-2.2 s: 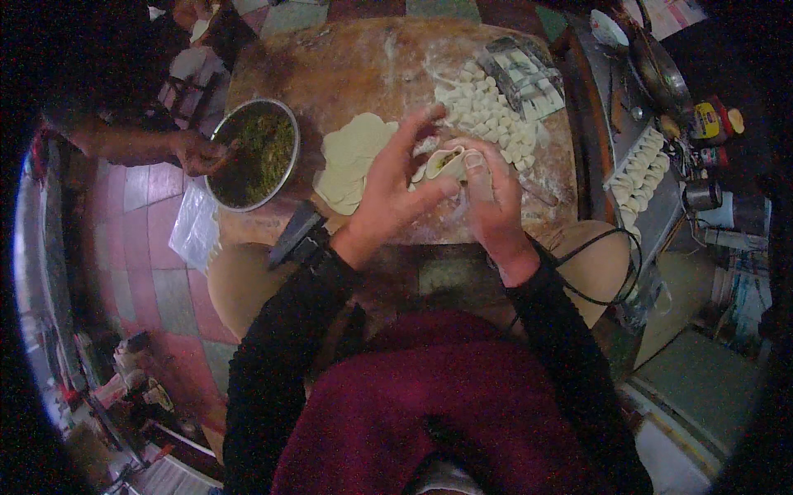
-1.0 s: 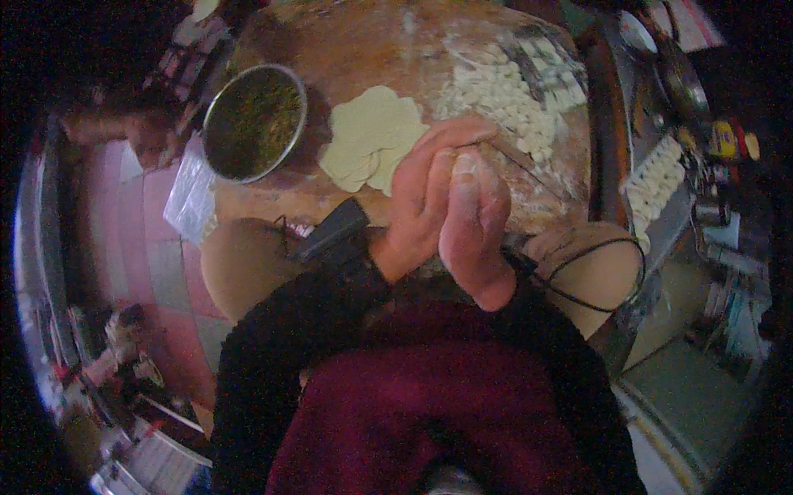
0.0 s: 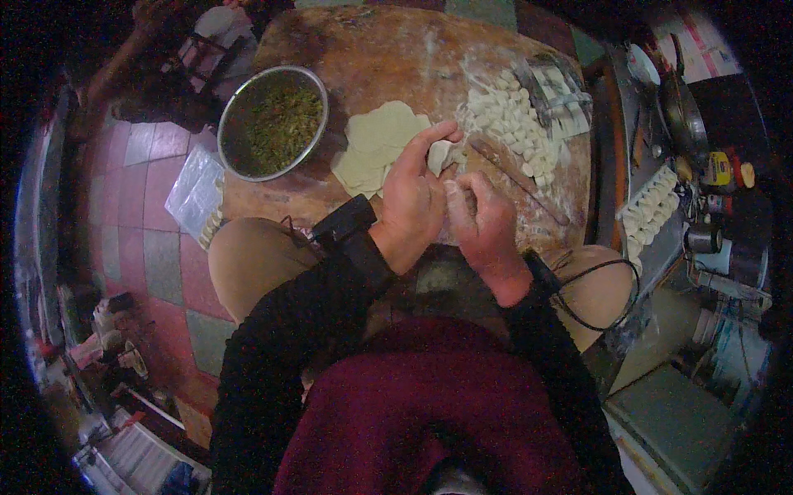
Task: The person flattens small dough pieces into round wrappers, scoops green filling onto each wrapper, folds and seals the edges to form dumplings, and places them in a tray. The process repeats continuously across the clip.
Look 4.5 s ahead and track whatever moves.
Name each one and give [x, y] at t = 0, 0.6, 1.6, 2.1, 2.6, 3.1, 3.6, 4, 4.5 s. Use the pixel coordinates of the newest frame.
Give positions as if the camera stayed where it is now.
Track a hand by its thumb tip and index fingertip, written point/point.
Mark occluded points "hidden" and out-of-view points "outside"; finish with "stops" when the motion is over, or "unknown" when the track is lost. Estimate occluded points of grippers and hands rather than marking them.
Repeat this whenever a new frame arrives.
filled dumpling: [440, 156] [445, 160] [460, 185] [561, 219] [637, 253] [645, 258] stops
left hand: [427, 142]/[447, 127] [431, 143]/[453, 133] [434, 153]/[472, 155] [470, 163]/[506, 178] [424, 181]/[443, 182] [364, 155]/[372, 148] [392, 190]/[397, 188] [348, 151]/[357, 142] [136, 168]/[148, 141]
right hand: [453, 181]/[456, 185] [440, 179]/[448, 182] [465, 186]/[466, 161] [547, 218]/[557, 194] [636, 255]/[640, 247] [533, 171]/[533, 158] [484, 169]/[488, 159] [693, 173]/[688, 165] [661, 205]/[659, 181]

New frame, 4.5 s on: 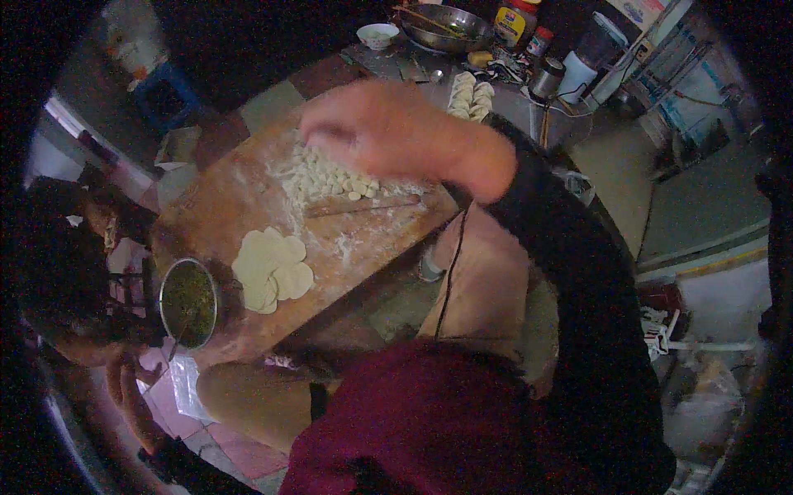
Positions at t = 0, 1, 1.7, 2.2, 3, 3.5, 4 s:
round dumpling wrapper: hidden hidden [309, 296] [272, 295] [280, 292] [252, 314] [246, 314]
left hand: [124, 364]/[123, 348] [284, 296]/[287, 289] [306, 288]/[310, 285] [260, 292]/[269, 280] [275, 287]/[281, 280] [238, 321]/[243, 303] [232, 323]/[234, 307]
right hand: [319, 145]/[314, 134] [305, 237]/[309, 232] [295, 273]/[298, 268] [427, 70]/[431, 65] [460, 86]/[464, 84] [254, 173]/[242, 172] [206, 280]/[208, 277]

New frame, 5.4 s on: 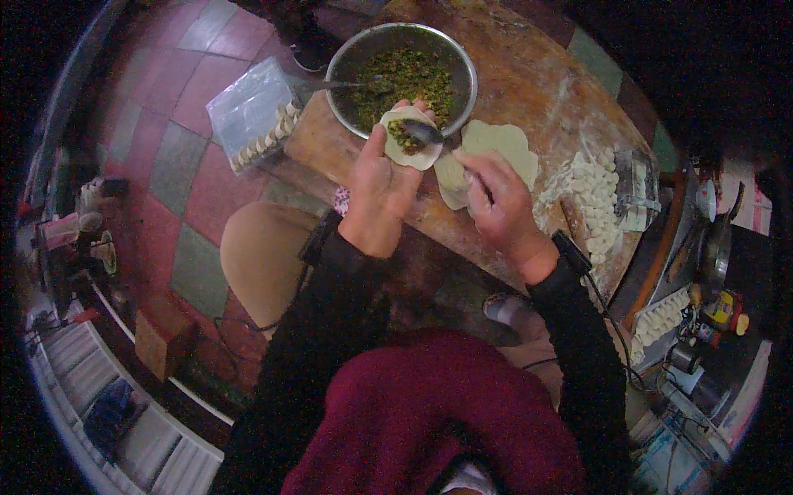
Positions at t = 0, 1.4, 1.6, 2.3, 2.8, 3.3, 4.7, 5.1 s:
round dumpling wrapper: [410, 136] [462, 183] [481, 199] [504, 214] [520, 213] [526, 215] [534, 239] [548, 240]
shiny metal spoon: [444, 144] [457, 110] stops
left hand: [376, 121]/[406, 102] [444, 159]/[473, 149] [466, 172]/[495, 166] [494, 188]/[519, 182] [527, 222]/[532, 203] [517, 216]/[529, 185] [543, 239]/[555, 202] [542, 235]/[572, 193]
right hand: [472, 183]/[457, 154] [499, 195]/[494, 175] [505, 208]/[505, 186] [515, 245]/[520, 220] [543, 212]/[548, 207] [541, 215]/[568, 188] [548, 243]/[538, 221] [551, 245]/[535, 221]

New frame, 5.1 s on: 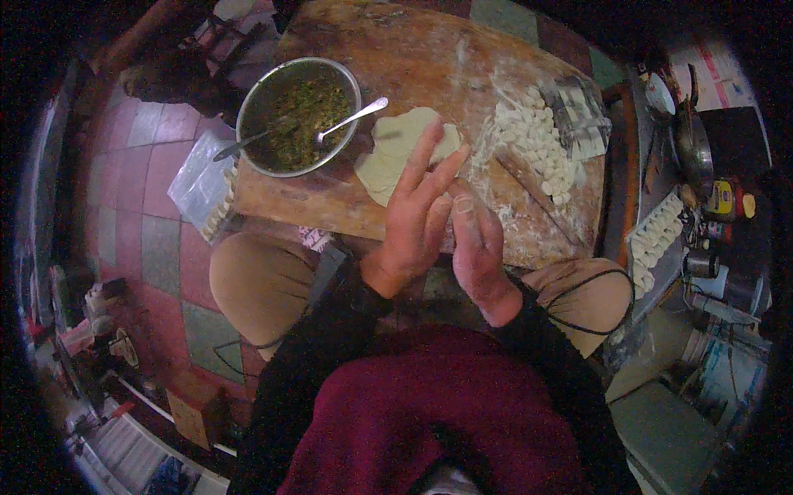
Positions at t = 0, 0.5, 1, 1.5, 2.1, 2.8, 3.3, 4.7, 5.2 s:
round dumpling wrapper: [456, 198] [459, 211] [462, 220] [471, 216] [510, 248] [660, 274] hidden [660, 282] hidden
left hand: [448, 196]/[457, 143] [456, 217]/[477, 189] [430, 184]/[467, 173] [446, 188]/[470, 182] [485, 203]/[516, 202] [479, 201]/[488, 205] [443, 207]/[448, 205] [417, 189]/[422, 184] [394, 181]/[397, 175]
right hand: [460, 201]/[441, 186] [451, 229]/[449, 212] [469, 200]/[455, 199] [470, 231]/[475, 235] [488, 259]/[488, 240] [646, 269]/[647, 259] [606, 198]/[606, 188] unknown

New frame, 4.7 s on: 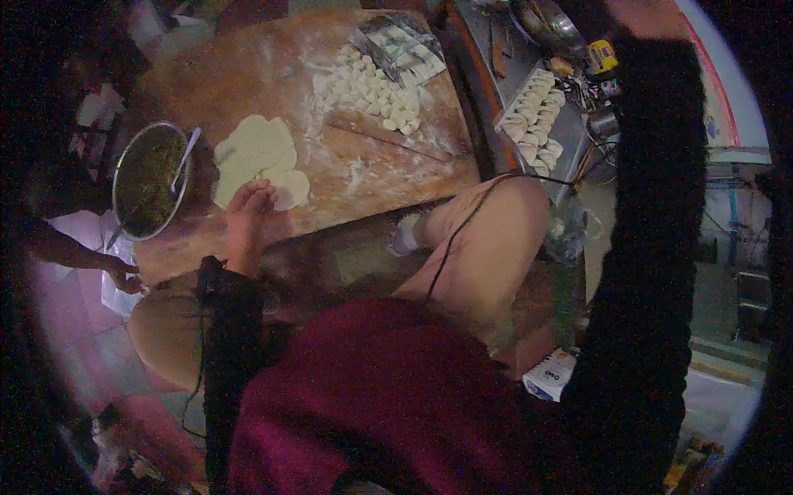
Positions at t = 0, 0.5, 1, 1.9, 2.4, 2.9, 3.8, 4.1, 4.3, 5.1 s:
round dumpling wrapper: [290, 189] [290, 189] [290, 189] [277, 210] [188, 237] [175, 240] [179, 237] [180, 234] [160, 246] [171, 207]
shiny metal spoon: [185, 160] [185, 160] [185, 160] [185, 160] [190, 171] [187, 182] [181, 201] [191, 189] [184, 192] [177, 195]
left hand: [264, 189]/[268, 183] [246, 194]/[248, 187] [256, 207]/[256, 204] [257, 208]/[268, 196] [175, 250]/[175, 233] [162, 253]/[160, 234] [163, 252]/[162, 232] [166, 250]/[164, 229] [149, 262]/[147, 241] [152, 225]/[153, 201]

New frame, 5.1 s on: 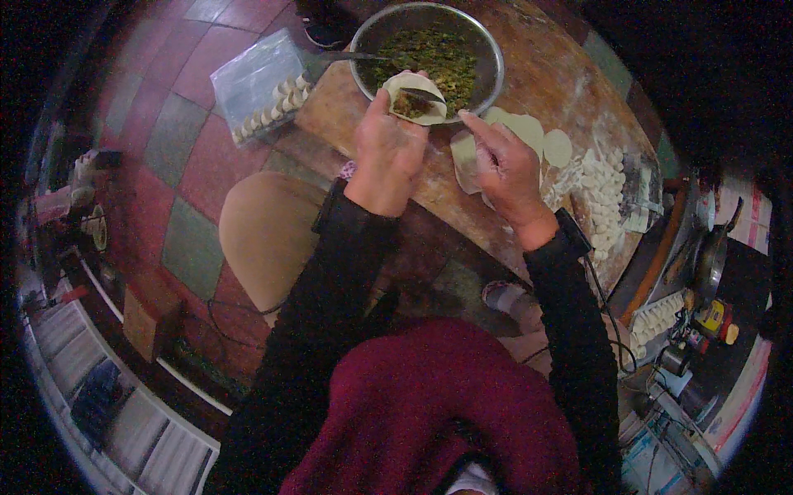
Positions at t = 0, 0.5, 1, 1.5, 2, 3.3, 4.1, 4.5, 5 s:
round dumpling wrapper: [414, 98] [414, 98] [470, 146] [548, 215] [540, 213] [554, 225] [543, 230] [538, 232] [530, 220]
shiny metal spoon: [446, 105] [448, 121] [470, 105] stops
left hand: [381, 89]/[405, 72] [384, 85]/[407, 72] [458, 121]/[484, 117] [544, 209]/[555, 203] [544, 219]/[559, 188] [559, 225]/[572, 192] [553, 244]/[573, 235] [541, 198]/[565, 201] [526, 198]/[547, 199]
right hand: [478, 145]/[465, 114] [478, 152]/[461, 141] [501, 188]/[493, 164] [549, 216]/[556, 207] [555, 216]/[560, 196] [561, 223]/[545, 208] [540, 258]/[556, 238] [549, 228]/[538, 219] [550, 233]/[558, 227]

